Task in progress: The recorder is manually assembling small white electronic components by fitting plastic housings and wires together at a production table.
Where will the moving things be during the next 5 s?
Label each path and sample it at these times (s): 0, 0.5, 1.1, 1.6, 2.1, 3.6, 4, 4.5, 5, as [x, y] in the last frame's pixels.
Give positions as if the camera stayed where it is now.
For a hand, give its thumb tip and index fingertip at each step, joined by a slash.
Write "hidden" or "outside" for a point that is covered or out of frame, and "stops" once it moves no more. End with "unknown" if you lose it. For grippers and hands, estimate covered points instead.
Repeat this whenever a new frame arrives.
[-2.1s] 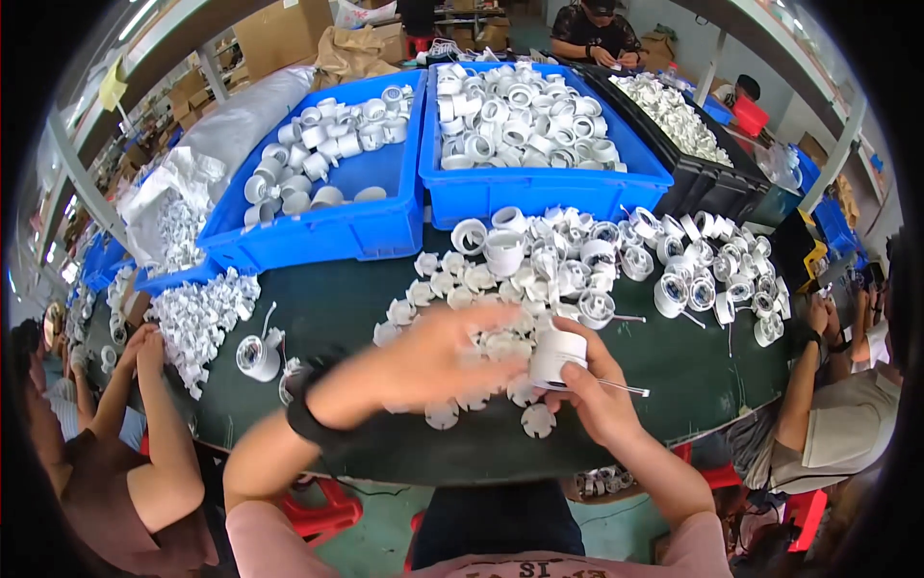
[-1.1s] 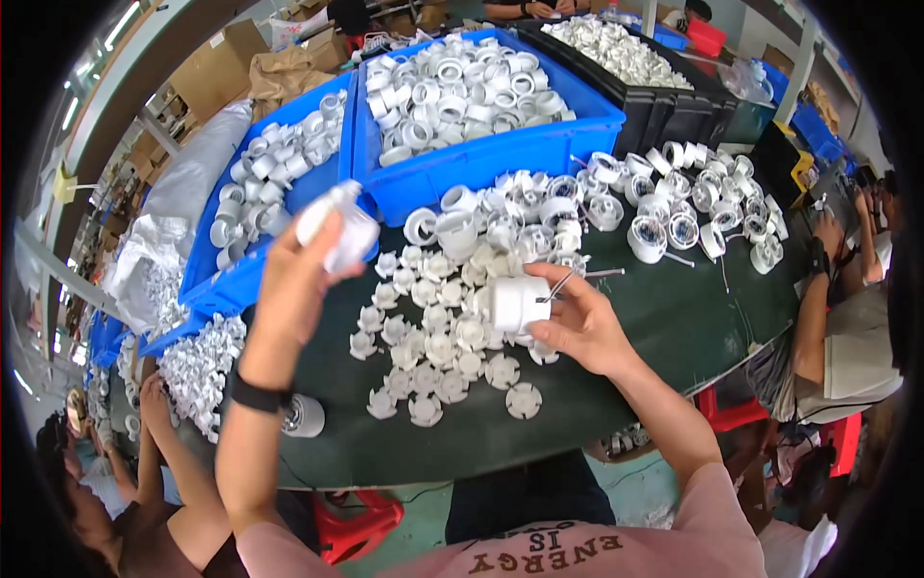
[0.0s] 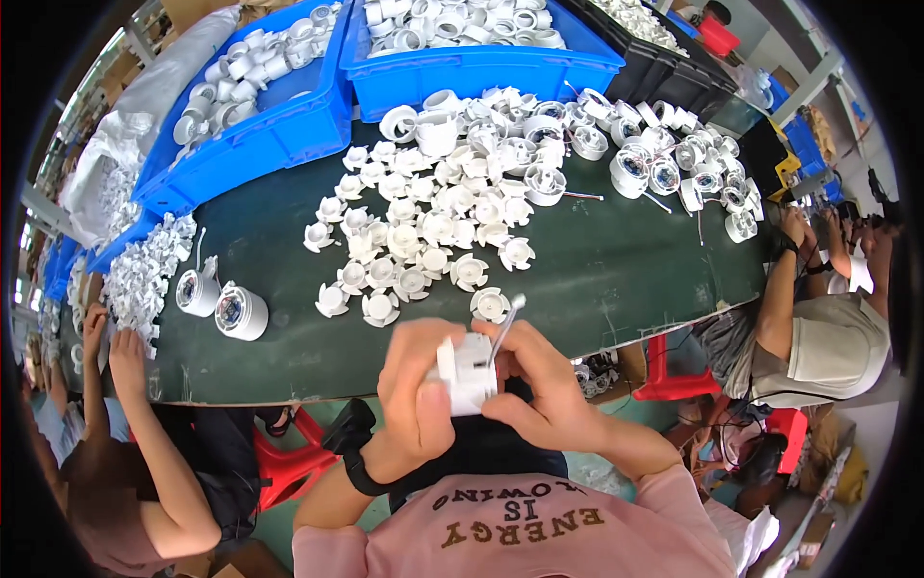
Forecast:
white wired module with sleeve: [476, 373] [294, 321] [222, 285] stops
white cup housing with bracket: [445, 373] [296, 325] [235, 293] stops
white wired LED module: [544, 184] [539, 186] [597, 230] [575, 234] [565, 244] [432, 370] [460, 373] [470, 388] [435, 262]
white plastic sleeve ring: [436, 130] [436, 130] [436, 130] [436, 130] [436, 130] [471, 366] [490, 369] [496, 387] [435, 249]
left hand: [437, 385]/[448, 329] [292, 305]/[283, 289] [236, 318]/[208, 285] [376, 362]/[363, 330] [387, 355]/[377, 326] [422, 351]/[442, 337] [460, 365]/[463, 331] [473, 388]/[476, 343] [429, 260]/[410, 235]
right hand: [478, 403]/[476, 326] [554, 199]/[529, 159] [590, 228]/[595, 214] [582, 241]/[575, 208] [567, 255]/[563, 216] [464, 380]/[466, 317] [508, 344]/[498, 328] [522, 372]/[470, 332] [469, 326]/[475, 248]

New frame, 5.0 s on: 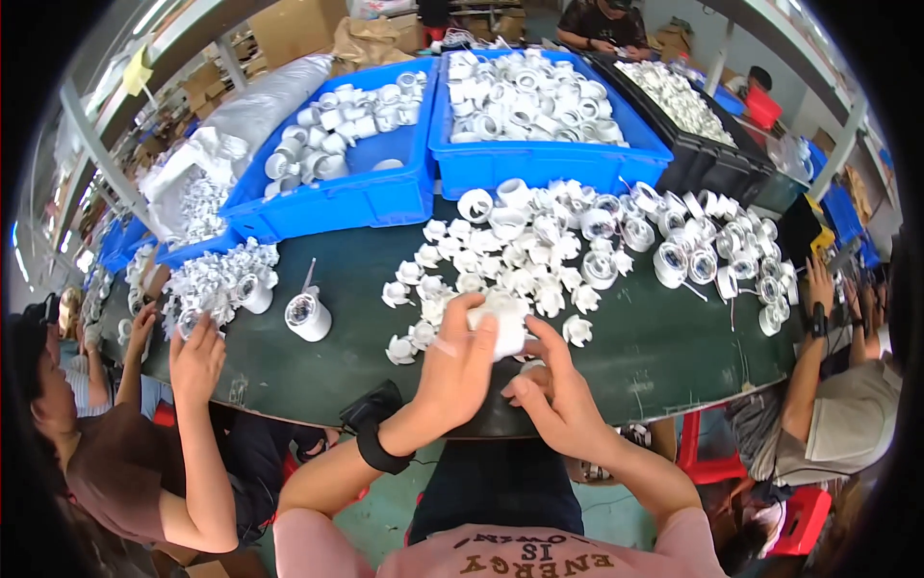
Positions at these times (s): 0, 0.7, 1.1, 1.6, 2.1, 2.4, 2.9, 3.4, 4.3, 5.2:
white wired LED module: [498, 328] [557, 265] [542, 307] [555, 314] [546, 297] [536, 294] [499, 410] [488, 401] [296, 361] [296, 361]
white plastic sleeve ring: [498, 316] [541, 255] [523, 299] [532, 294] [525, 285] [506, 288] [481, 407] [478, 395] [303, 364] [303, 364]
white cup housing with bracket: hidden hidden hidden hidden [324, 166] [405, 209] [454, 399] [459, 386] [312, 369] [312, 369]
white wired LED module: [599, 269] [599, 269] [599, 269] [599, 269] [599, 269] [599, 269] [599, 269] [599, 269] [600, 281] [616, 295]
white notched plastic cap: hidden hidden hidden hidden hidden hidden [586, 294] [586, 294] [586, 294] [603, 301]
left hand: [494, 325]/[479, 302] [360, 292]/[343, 249] [280, 157]/[258, 150] [311, 157]/[305, 147] [335, 165]/[330, 152] [407, 191]/[408, 171] [455, 391]/[474, 349] [486, 412]/[473, 357] [368, 378]/[353, 353] [423, 381]/[417, 363]
right hand: [520, 385]/[533, 320] [543, 283]/[564, 236] [525, 339]/[541, 286] [532, 351]/[553, 290] [532, 330]/[543, 276] [521, 336]/[536, 263] [495, 457]/[511, 363] [478, 432]/[498, 362] [601, 286]/[604, 273] [619, 301]/[622, 269]

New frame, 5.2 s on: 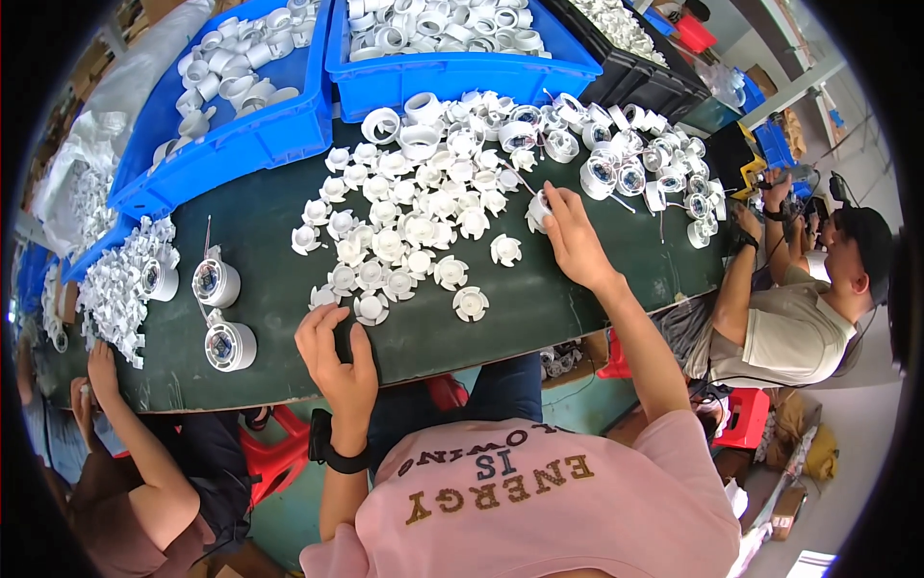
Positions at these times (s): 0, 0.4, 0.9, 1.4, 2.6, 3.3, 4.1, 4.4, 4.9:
white wired LED module: [543, 211] [490, 221] [355, 308] [411, 336] [425, 385] [474, 225] [440, 277] [498, 262] [478, 343]
white notched plastic cap: [534, 221] [478, 230] [365, 314] hidden hidden hidden hidden hidden hidden
white plastic sleeve ring: [419, 142] [419, 142] [412, 139] [443, 325] [450, 378] [469, 213] [406, 269] [474, 257] [458, 340]
white cup housing with bracket: hidden hidden hidden hidden hidden hidden [383, 169] [429, 252] [424, 342]
left hand: [356, 329]/[346, 312] [439, 297]/[436, 262] [345, 295]/[347, 289] [409, 314]/[415, 292] [415, 370]/[423, 327] [340, 101]/[335, 85] [396, 163]/[369, 120] [458, 285]/[426, 197] [432, 374]/[414, 286]
right hand: [547, 217]/[549, 184] [506, 227]/[488, 201] [421, 153]/[429, 154] [444, 295]/[433, 285] [441, 387]/[443, 327] [473, 209]/[467, 186] [445, 305]/[446, 214] [490, 298]/[500, 218] [476, 376]/[477, 276]

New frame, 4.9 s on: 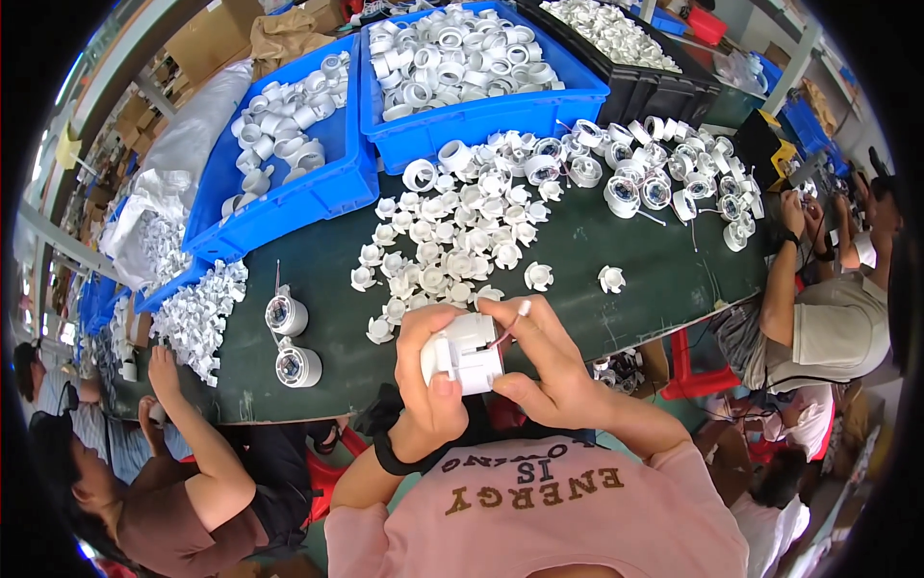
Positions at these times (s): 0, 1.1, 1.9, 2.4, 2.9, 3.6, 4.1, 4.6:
white wired LED module: [485, 354] [336, 328] [304, 321] stops
white plastic sleeve ring: [471, 353] [340, 329] [310, 323] stops
white cup housing with bracket: [446, 355] [345, 331] [318, 328] stops
white wired LED module: [621, 197] [621, 196] [621, 268] [618, 270] [534, 346] [409, 353] [448, 319] [437, 340]
white notched plastic cap: [611, 279] [611, 279] [611, 279] [606, 277] [542, 303] [425, 348] [464, 315] [450, 335]
white plastic sleeve ring: [453, 156] [453, 156] [453, 156] [453, 156] [453, 156] [466, 157] [484, 311] [473, 326]
left hand: [449, 380]/[439, 312] [326, 312]/[340, 316] [335, 345]/[317, 326] [369, 355]/[352, 331] [552, 394]/[524, 315] [380, 324]/[421, 321] [459, 307]/[444, 292] [413, 322]/[439, 309]
right hand: [491, 385]/[487, 300] [620, 208]/[609, 173] [623, 271]/[620, 243] [619, 276]/[616, 248] [527, 377]/[518, 302] [464, 169]/[471, 160] [475, 288]/[470, 277] [480, 331]/[468, 299]

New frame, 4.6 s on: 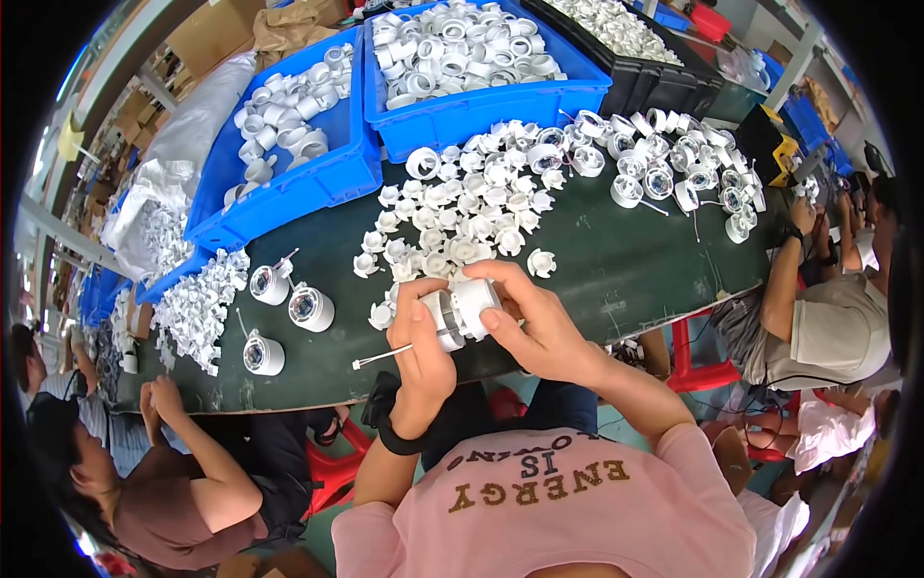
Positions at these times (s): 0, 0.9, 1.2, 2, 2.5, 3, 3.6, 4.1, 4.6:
white wired LED module: [440, 321] [436, 296] [496, 231] [503, 221] [489, 264] [493, 334] [494, 314] [344, 339] [295, 317]
white plastic sleeve ring: [476, 308] [455, 292] [484, 220] [482, 217] [471, 268] [476, 334] [478, 314] [347, 339] [302, 318]
white cup housing with bracket: hidden hidden hidden [310, 117] [436, 274] [446, 336] [458, 315] [351, 342] [310, 322]
white wired LED module: [627, 191] [627, 191] [627, 191] [627, 191] [627, 191] [627, 191] [627, 191] [627, 191] [627, 209]
left hand: [417, 303]/[442, 291] [420, 276]/[439, 255] [517, 315]/[474, 220] [330, 111]/[311, 107] [455, 303]/[430, 228] [441, 332]/[445, 289] [496, 332]/[461, 272] [345, 331]/[343, 320] [292, 310]/[287, 313]
right hand: [484, 313]/[472, 281] [466, 296]/[455, 253] [478, 249]/[496, 190] [497, 244]/[509, 195] [501, 287]/[493, 225] [496, 387]/[498, 286] [485, 364]/[500, 280] [612, 267]/[616, 240] [622, 224]/[623, 194]

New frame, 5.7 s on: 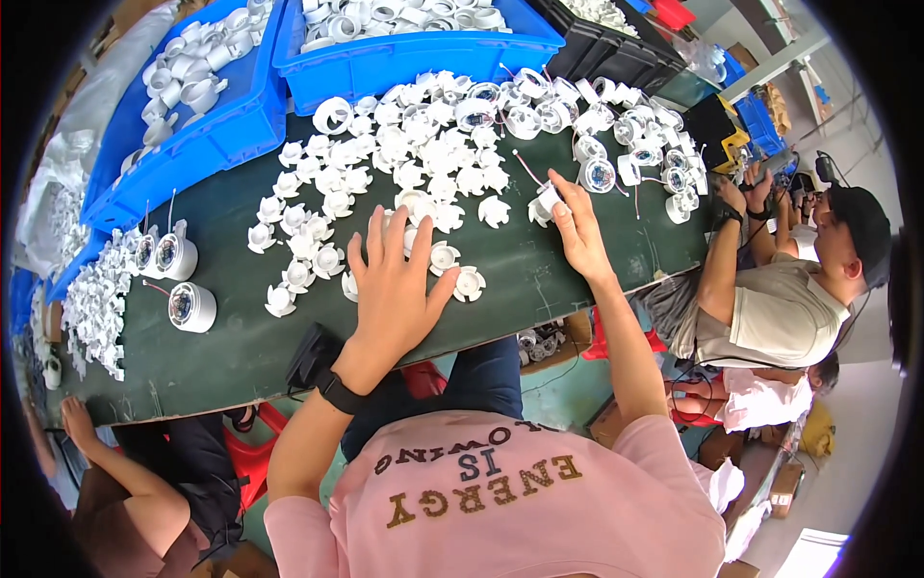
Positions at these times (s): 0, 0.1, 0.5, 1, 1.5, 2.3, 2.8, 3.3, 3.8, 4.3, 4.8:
white wired LED module: [552, 199] [550, 200] [543, 201] [327, 275] [284, 282] [358, 325] [356, 327] [386, 220] [389, 215] [461, 170] [446, 168]
white notched plastic cap: [539, 212] [537, 213] [492, 222] [412, 242] [306, 274] hidden hidden hidden hidden hidden hidden
white plastic sleeve ring: hidden hidden hidden [350, 150] [364, 234] [398, 316] [388, 319] [367, 229] [374, 219] [443, 167] [437, 190]
left hand: [450, 271]/[425, 224] [451, 277]/[428, 230] [489, 300]/[475, 250] [321, 278]/[306, 229] [247, 265]/[284, 236] [339, 300]/[365, 274] [343, 309]/[365, 265] [343, 184]/[384, 195] [356, 175]/[381, 183] [218, 78]/[212, 78] [195, 112]/[186, 110]
right hand: [560, 204]/[556, 174] [555, 206]/[553, 176] [542, 212]/[542, 177] [357, 160]/[345, 136] [350, 257]/[372, 222] [402, 343]/[390, 272] [380, 346]/[380, 276] [398, 221]/[402, 156] [397, 214]/[402, 174] [450, 172]/[440, 144] [459, 182]/[438, 164]

